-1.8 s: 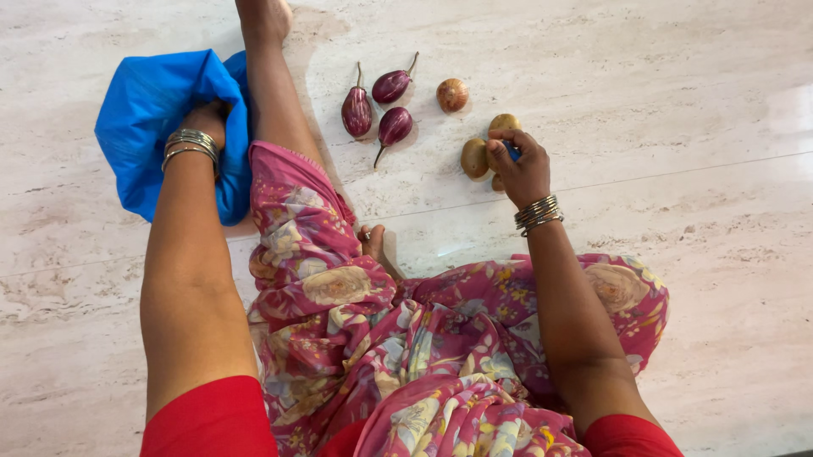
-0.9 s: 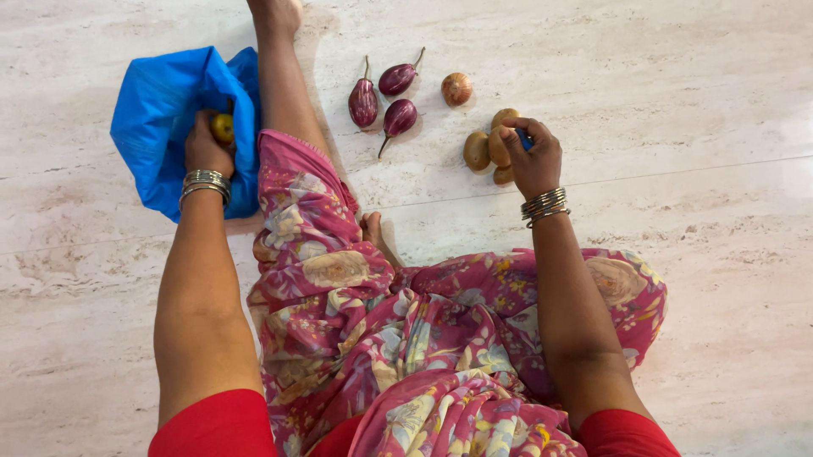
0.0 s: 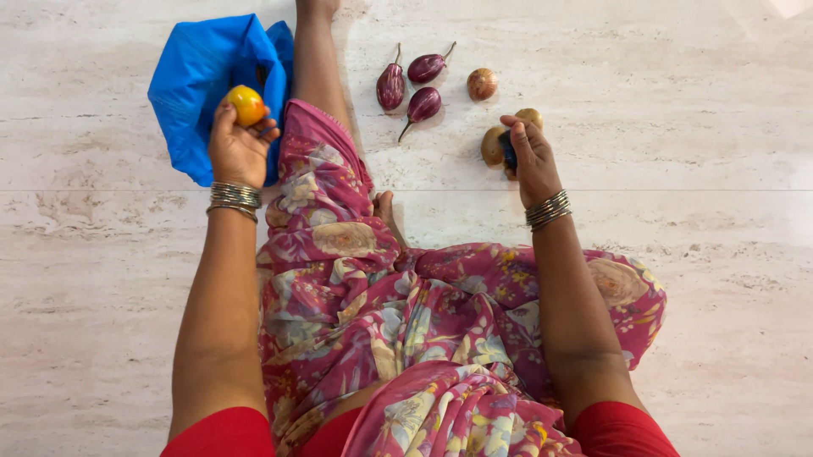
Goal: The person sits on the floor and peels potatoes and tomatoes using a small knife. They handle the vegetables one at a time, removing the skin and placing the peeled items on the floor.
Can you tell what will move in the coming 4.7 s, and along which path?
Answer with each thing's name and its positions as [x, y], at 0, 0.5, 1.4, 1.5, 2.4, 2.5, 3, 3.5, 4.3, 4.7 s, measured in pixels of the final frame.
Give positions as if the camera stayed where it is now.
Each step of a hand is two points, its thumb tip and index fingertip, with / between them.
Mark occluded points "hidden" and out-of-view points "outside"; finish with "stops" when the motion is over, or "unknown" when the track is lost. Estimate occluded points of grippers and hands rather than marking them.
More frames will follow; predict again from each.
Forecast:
yellow-orange tomato: [245, 105] [401, 184] [408, 179] [408, 180] [458, 196] [453, 211] [443, 240] [440, 236] [479, 283] [477, 289]
small blue scrub pad: [508, 149] [447, 176] [423, 194] [421, 201] [472, 215] [469, 231] [458, 249] [458, 261] [513, 321] [512, 335]
left hand: [227, 106]/[241, 95] [402, 188]/[392, 169] [407, 190]/[403, 166] [406, 191]/[401, 166] [462, 214]/[459, 182] [457, 224]/[456, 197] [443, 253]/[442, 226] [439, 248]/[441, 223] [483, 303]/[472, 263] [480, 310]/[468, 267]
right hand: [518, 126]/[502, 123] [449, 178]/[445, 160] [425, 198]/[419, 188] [422, 205]/[415, 194] [480, 225]/[475, 215] [480, 236]/[473, 224] [467, 250]/[462, 242] [460, 270]/[456, 263] [509, 320]/[509, 312] [507, 337]/[516, 327]

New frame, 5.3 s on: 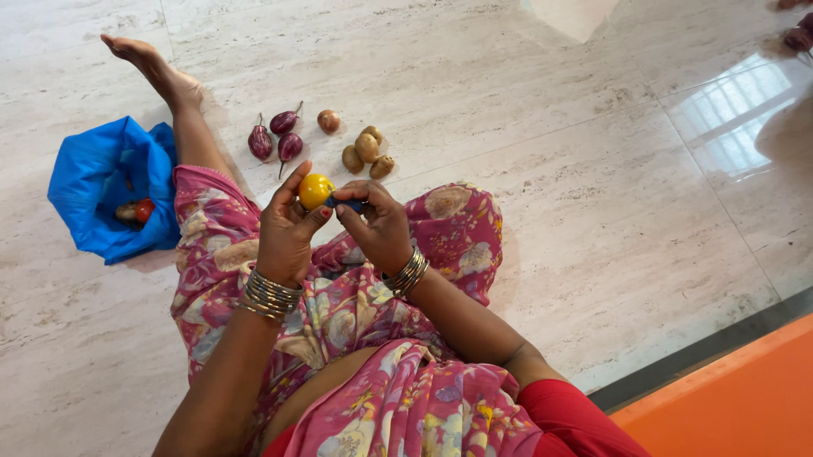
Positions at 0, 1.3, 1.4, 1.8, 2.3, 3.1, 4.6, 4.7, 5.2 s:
yellow-orange tomato: [315, 192] [322, 218] [319, 217] [338, 222] [322, 212] [323, 212] [322, 214] [322, 215] [336, 219]
small blue scrub pad: [344, 203] [339, 220] [336, 224] [352, 197] [334, 213] [336, 217] [336, 222] [338, 222] [344, 207]
left hand: [331, 211]/[308, 166] [327, 227]/[309, 210] [323, 228]/[306, 212] [339, 236]/[327, 209] [325, 226]/[317, 203] [328, 230]/[316, 205] [328, 230]/[310, 205] [329, 232]/[312, 205] [338, 237]/[326, 206]
right hand: [340, 210]/[338, 196] [348, 228]/[339, 214] [344, 234]/[334, 218] [360, 205]/[355, 190] [349, 224]/[339, 217] [350, 224]/[340, 217] [352, 233]/[339, 229] [354, 231]/[342, 226] [360, 215]/[349, 208]

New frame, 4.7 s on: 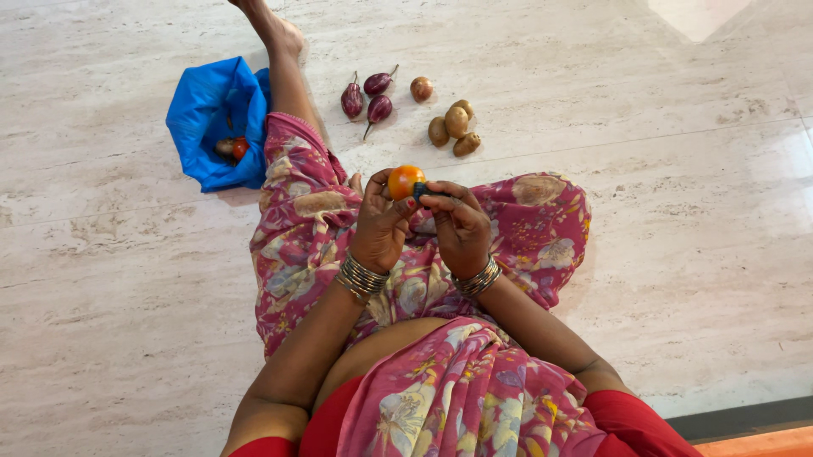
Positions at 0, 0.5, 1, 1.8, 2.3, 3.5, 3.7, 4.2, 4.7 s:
yellow-orange tomato: [405, 183] [417, 189] [404, 182] [403, 178] [414, 188] [399, 180] [418, 196] [399, 182] [408, 190]
small blue scrub pad: [422, 192] [430, 178] [422, 191] [414, 195] [426, 178] [415, 192] [438, 184] [410, 197] [417, 193]
left hand: [410, 200]/[396, 171] [417, 207]/[408, 175] [409, 201]/[394, 170] [401, 197]/[397, 171] [406, 202]/[412, 179] [390, 188]/[392, 165] [408, 204]/[410, 178] [393, 192]/[391, 168] [404, 203]/[404, 175]
right hand: [435, 203]/[426, 196] [443, 189]/[435, 180] [434, 197]/[425, 193] [428, 207]/[418, 204] [437, 189]/[428, 182] [430, 200]/[419, 196] [442, 187]/[437, 172] [427, 210]/[414, 206] [432, 206]/[422, 200]

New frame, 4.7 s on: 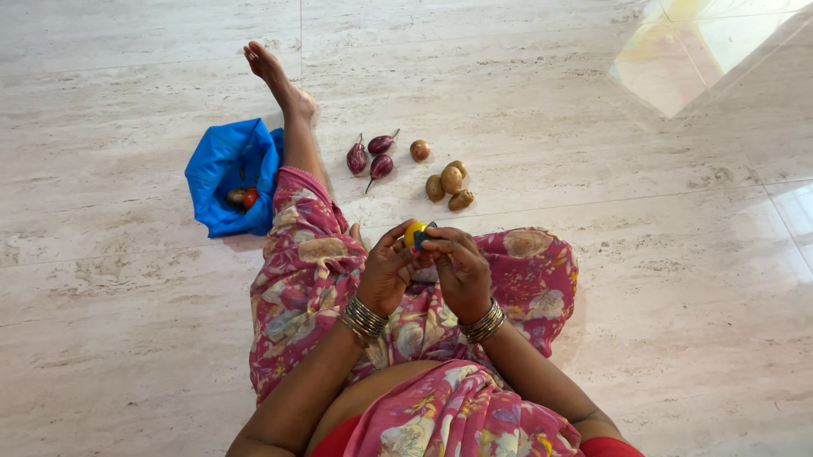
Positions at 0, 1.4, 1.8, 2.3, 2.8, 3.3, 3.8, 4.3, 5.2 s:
small blue scrub pad: [423, 237] [436, 233] [417, 240] [424, 235] [440, 233] [420, 237] [429, 233] [422, 232] [420, 235]
right hand: [437, 249]/[427, 244] [449, 240]/[433, 227] [432, 253]/[418, 245] [441, 246]/[430, 239] [447, 241]/[444, 228] [430, 253]/[421, 248] [441, 241]/[434, 236] [434, 252]/[424, 241] [439, 252]/[425, 237]

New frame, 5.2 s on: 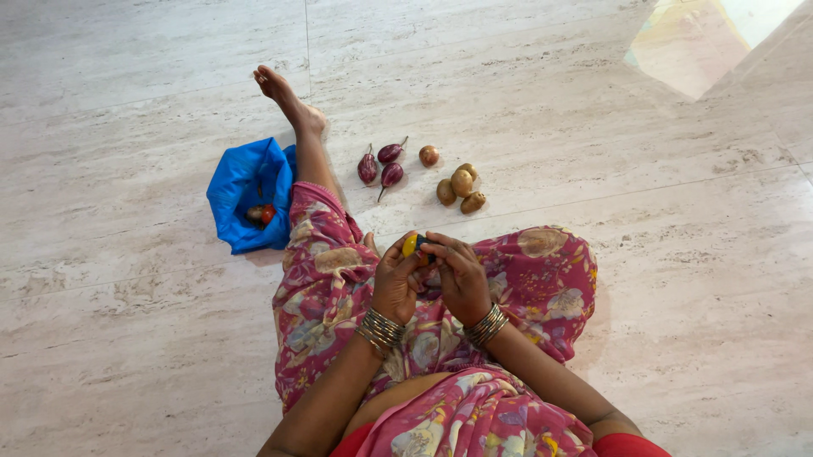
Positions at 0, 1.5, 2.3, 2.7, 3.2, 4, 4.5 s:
yellow-orange tomato: [412, 246] [423, 261] [422, 260] [403, 252] [414, 257] [416, 257] [402, 248]
small blue scrub pad: [423, 244] [429, 245] [431, 245] [409, 253] [425, 242] [426, 241] [401, 250]
left hand: [416, 250]/[414, 234] [420, 262]/[419, 246] [417, 261]/[423, 247] [399, 256]/[403, 243] [411, 257]/[409, 242] [413, 260]/[409, 246] [397, 254]/[404, 243]
right hand: [443, 259]/[427, 245] [436, 247]/[424, 236] [437, 250]/[425, 238] [434, 271]/[414, 251] [429, 245]/[419, 231] [431, 244]/[421, 232] [415, 271]/[402, 256]

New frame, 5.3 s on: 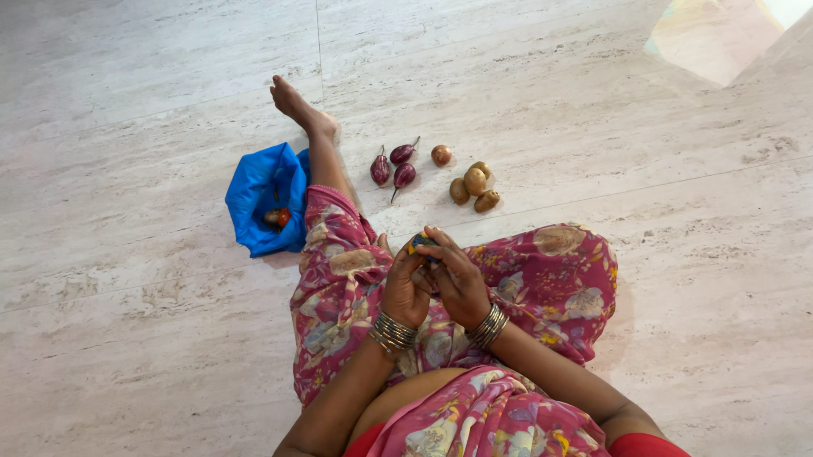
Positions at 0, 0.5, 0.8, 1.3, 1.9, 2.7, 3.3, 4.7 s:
yellow-orange tomato: [415, 248] [433, 257] [427, 252] [428, 253] [416, 247] [435, 251] [440, 259] [412, 245]
small blue scrub pad: [423, 244] [440, 240] [441, 240] [434, 246] [425, 248] [445, 233] [444, 238] [425, 246]
left hand: [417, 247]/[424, 239] [435, 260]/[431, 248] [426, 253]/[422, 242] [434, 258]/[434, 242] [419, 250]/[419, 237] [433, 253]/[431, 239] [439, 264]/[437, 245] [413, 253]/[411, 236]
right hand: [437, 264]/[423, 244] [448, 247]/[433, 233] [447, 249]/[437, 230] [444, 253]/[430, 238] [435, 263]/[426, 244] [456, 241]/[444, 229] [453, 243]/[441, 229] [431, 268]/[434, 255]

